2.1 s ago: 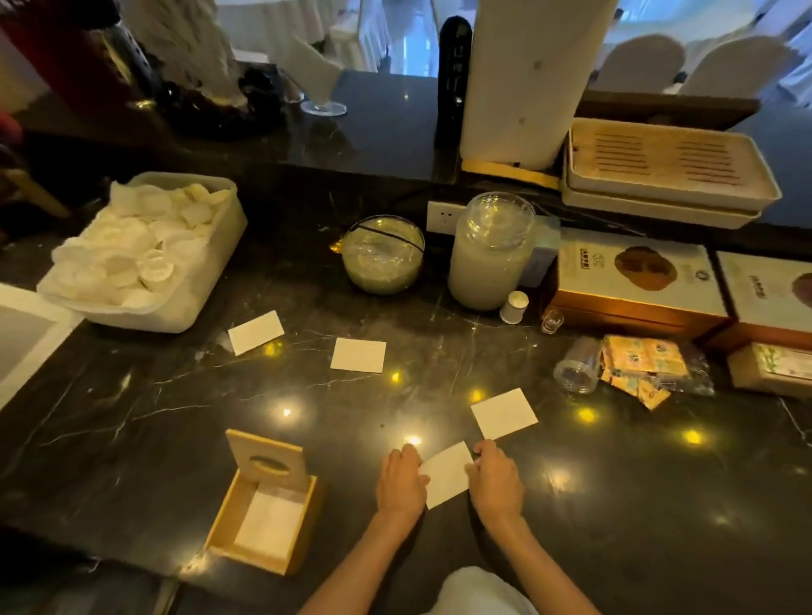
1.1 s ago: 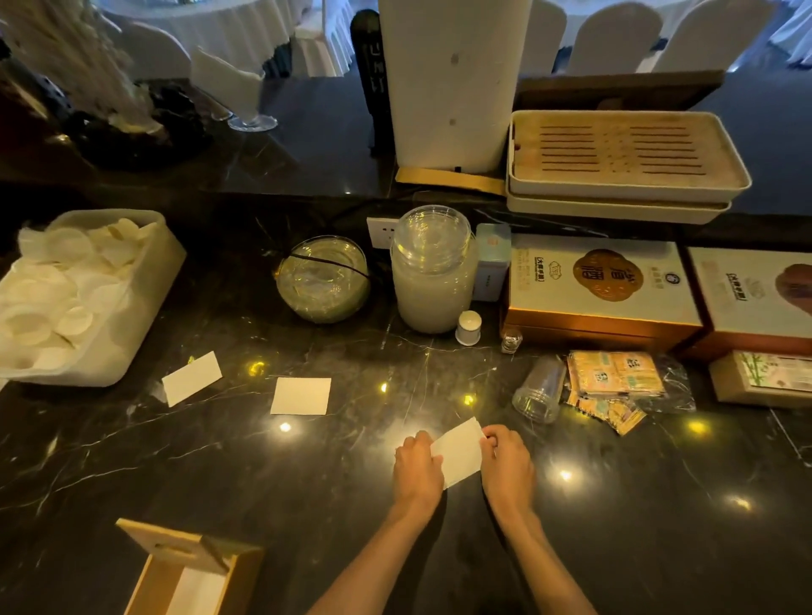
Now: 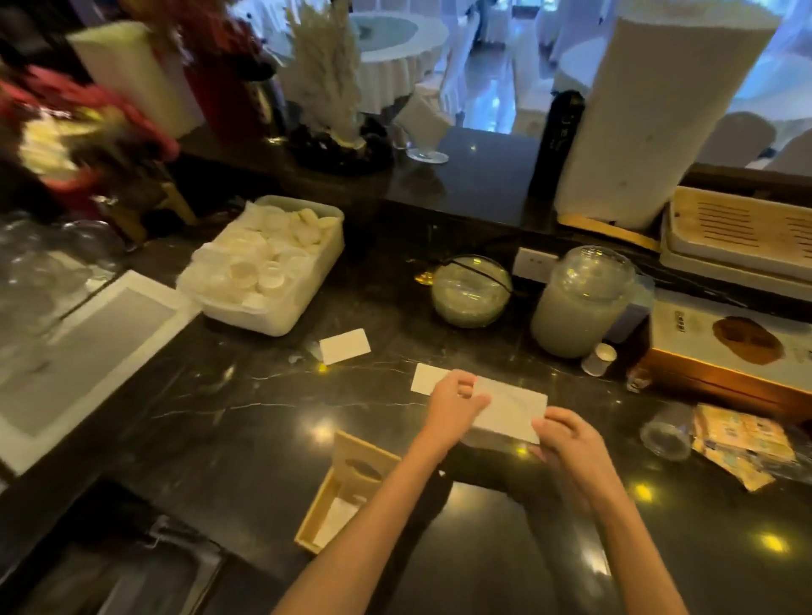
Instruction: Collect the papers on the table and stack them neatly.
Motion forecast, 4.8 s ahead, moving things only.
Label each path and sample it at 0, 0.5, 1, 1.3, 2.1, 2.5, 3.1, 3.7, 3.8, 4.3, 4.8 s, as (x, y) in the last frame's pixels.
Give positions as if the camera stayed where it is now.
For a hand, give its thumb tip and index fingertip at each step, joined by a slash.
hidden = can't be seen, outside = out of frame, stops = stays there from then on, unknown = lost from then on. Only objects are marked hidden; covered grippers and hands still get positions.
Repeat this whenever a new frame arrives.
white folded paper napkin: (509, 411) (340, 335) (348, 344) (348, 350) (441, 381) (440, 386) (533, 499) (532, 606) (532, 606) (531, 602) (519, 604)
left hand: (485, 396)/(478, 382) (323, 335)/(323, 330) (334, 349)/(338, 340) (342, 352)/(328, 339) (424, 371)/(431, 365) (428, 384)/(429, 372) (510, 490)/(521, 488) (513, 607)/(529, 594) (513, 607)/(530, 591) (514, 598)/(534, 590) (504, 595)/(513, 579)
right hand: (533, 426)/(533, 416) (362, 331)/(362, 324) (364, 339)/(363, 338) (364, 348)/(374, 337) (461, 388)/(462, 381) (457, 394)/(462, 383) (558, 529)/(554, 514) outside/(573, 579) outside/(583, 573) outside/(577, 562) (535, 598)/(524, 577)

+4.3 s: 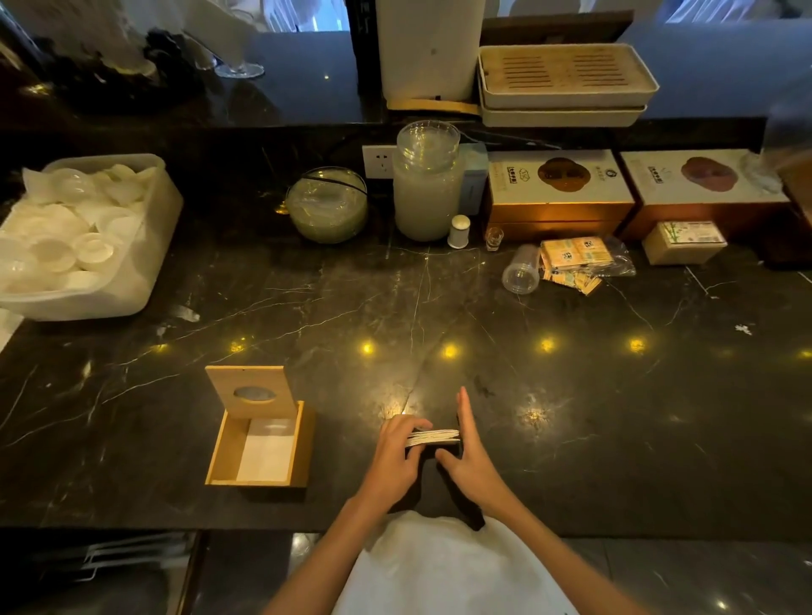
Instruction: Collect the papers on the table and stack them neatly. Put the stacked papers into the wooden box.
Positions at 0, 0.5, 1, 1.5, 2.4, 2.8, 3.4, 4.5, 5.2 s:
white folded paper napkin: (433, 437) (424, 443) (387, 458) (303, 442) (265, 453) (265, 456) (259, 455) (254, 450) (242, 454)
wooden tissue box with hinged lid: (259, 439) (259, 439) (259, 439) (276, 437) (289, 438) (294, 434) stops
left hand: (421, 442)/(434, 428) (412, 443)/(417, 428) (362, 440)/(371, 426) (213, 452)/(224, 425) (211, 463)/(223, 421) (216, 462)/(227, 419) (219, 461)/(229, 418) (220, 463)/(232, 419) (211, 464)/(222, 431)
right hand: (445, 457)/(461, 392) (435, 433)/(423, 422) (385, 457)/(380, 442) (292, 459)/(298, 438) (260, 439)/(262, 429) (261, 452)/(267, 446) (262, 458)/(262, 425) (237, 496)/(239, 457) (231, 505)/(224, 465)

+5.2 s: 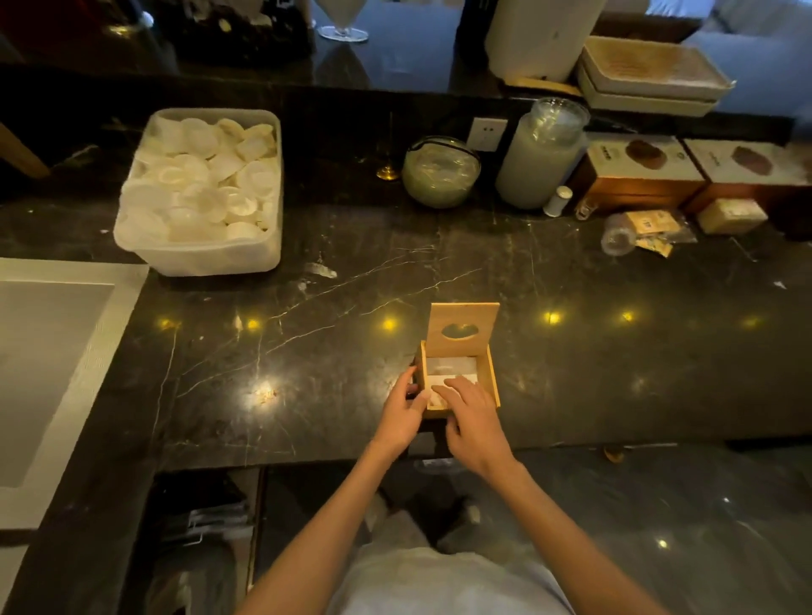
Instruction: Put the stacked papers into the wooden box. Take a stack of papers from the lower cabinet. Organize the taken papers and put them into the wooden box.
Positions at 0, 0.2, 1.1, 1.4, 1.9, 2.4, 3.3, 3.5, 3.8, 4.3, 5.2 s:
thick stack of white napkins: hidden hidden hidden hidden hidden hidden (258, 558) outside outside (561, 503) (567, 401)
left hand: (427, 393)/(419, 367) (391, 450)/(383, 418) outside outside/(204, 614) (224, 477)/(226, 474) (225, 437)/(220, 430) (243, 578)/(254, 549) outside/(263, 610) outside (561, 515)/(545, 475) (561, 416)/(556, 389)
right hand: (455, 425)/(437, 393) (453, 460)/(433, 435) outside/(326, 593) (275, 611)/(294, 573) (262, 470)/(270, 464) (264, 444)/(266, 447) (277, 546)/(269, 552) outside/(298, 590) outside (581, 526)/(580, 479) (572, 420)/(586, 377)

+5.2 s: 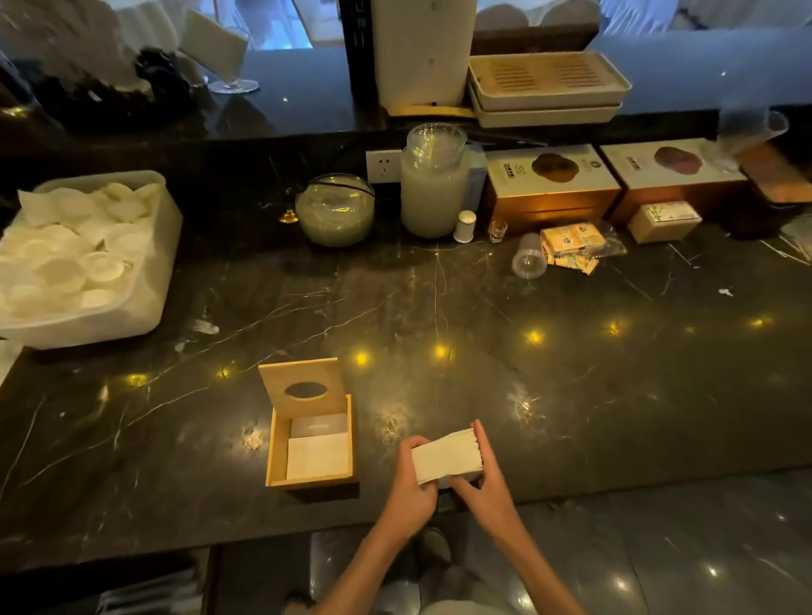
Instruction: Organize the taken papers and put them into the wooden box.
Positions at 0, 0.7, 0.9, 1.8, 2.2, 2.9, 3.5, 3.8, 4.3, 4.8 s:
thick stack of white napkins: (447, 458) (455, 458) (455, 462) (443, 464) (320, 481) (267, 462) (262, 463) (256, 465) (245, 466) (271, 461)
left hand: (439, 477)/(430, 446) (440, 478)/(440, 443) (442, 474)/(439, 443) (436, 441)/(413, 422) (325, 439)/(330, 424) (266, 468)/(274, 442) (271, 467)/(277, 436) (270, 467)/(275, 437) (266, 465)/(269, 421) (281, 456)/(299, 425)
right hand: (448, 482)/(474, 426) (470, 477)/(472, 419) (464, 474)/(453, 425) (455, 441)/(450, 414) (348, 461)/(329, 416) (309, 436)/(305, 420) (306, 447)/(311, 427) (303, 451)/(306, 431) (305, 454)/(291, 429) (318, 458)/(333, 420)

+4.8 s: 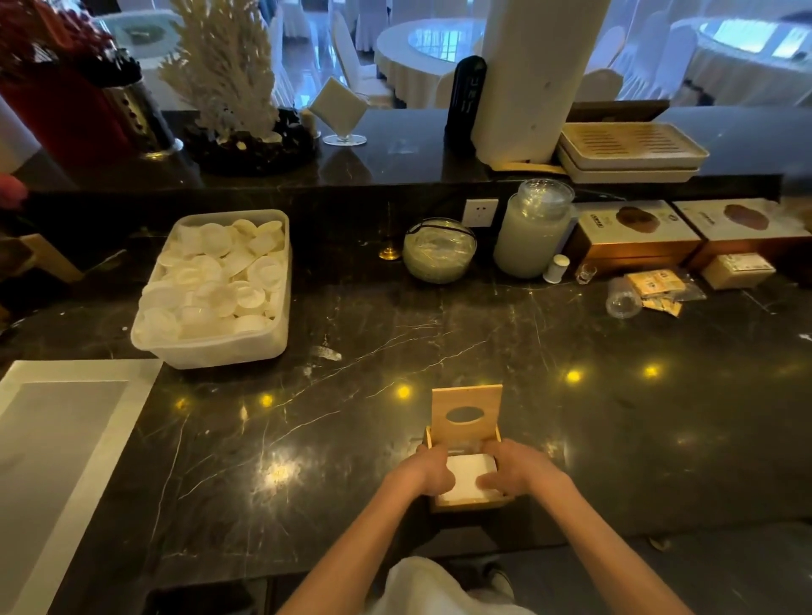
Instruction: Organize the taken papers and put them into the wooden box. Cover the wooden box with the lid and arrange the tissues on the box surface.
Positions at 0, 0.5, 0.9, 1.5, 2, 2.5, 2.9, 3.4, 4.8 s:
thick stack of white napkins: (468, 478) (466, 475) (469, 473) (483, 462) (483, 462) (483, 462) (483, 462) (483, 462) (486, 448)
left hand: (443, 477)/(444, 449) (437, 476)/(439, 455) (444, 474)/(446, 459) (438, 390)/(452, 393) (449, 477)/(449, 455) (448, 477)/(450, 452) (446, 480)/(446, 456) (458, 467)/(460, 443) (463, 444)/(462, 461)
right hand: (477, 480)/(476, 446) (479, 492)/(482, 456) (476, 490)/(472, 446) (526, 386)/(496, 388) (499, 469)/(488, 469) (468, 471)/(456, 461) (469, 480)/(468, 472) (486, 467)/(482, 464) (477, 440)/(476, 457)

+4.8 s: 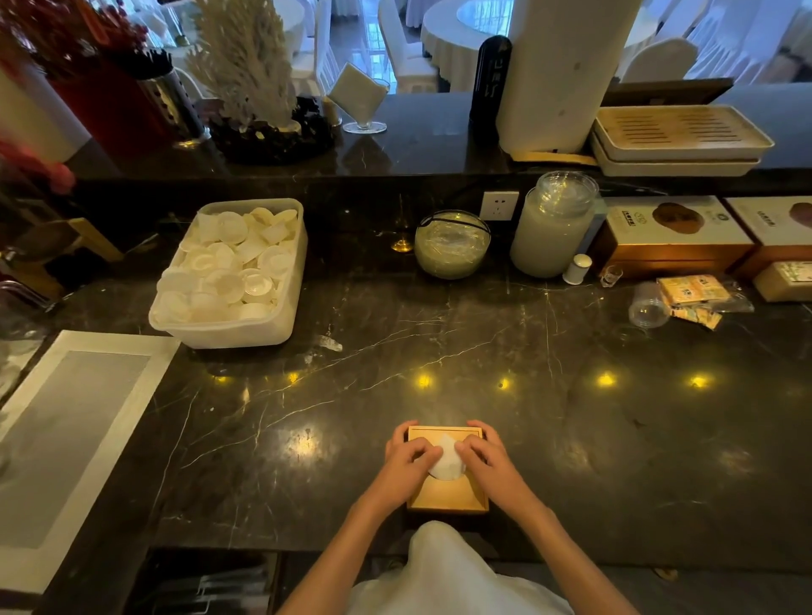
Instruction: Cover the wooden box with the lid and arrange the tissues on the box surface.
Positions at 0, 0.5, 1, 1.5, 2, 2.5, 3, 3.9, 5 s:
wooden tissue box with hinged lid: (447, 470) (448, 470) (448, 469) (447, 469) (447, 468) (447, 468) (446, 469) (374, 278) (367, 269)
thick stack of white napkins: (447, 460) (448, 458) (448, 457) (447, 457) (446, 457) (446, 456) (443, 456) (369, 265) (366, 258)
left hand: (440, 448)/(439, 465) (437, 443)/(434, 466) (439, 444)/(434, 466) (435, 442)/(434, 458) (435, 441)/(432, 458) (435, 441)/(433, 458) (401, 432)/(400, 426) (347, 248)/(356, 271) (364, 311)/(355, 272)
right hand: (456, 446)/(454, 463) (459, 443)/(455, 460) (458, 442)/(455, 461) (465, 452)/(459, 458) (463, 456)/(461, 460) (462, 456)/(460, 460) (501, 443)/(484, 435) (406, 248)/(388, 263) (384, 320)/(400, 288)

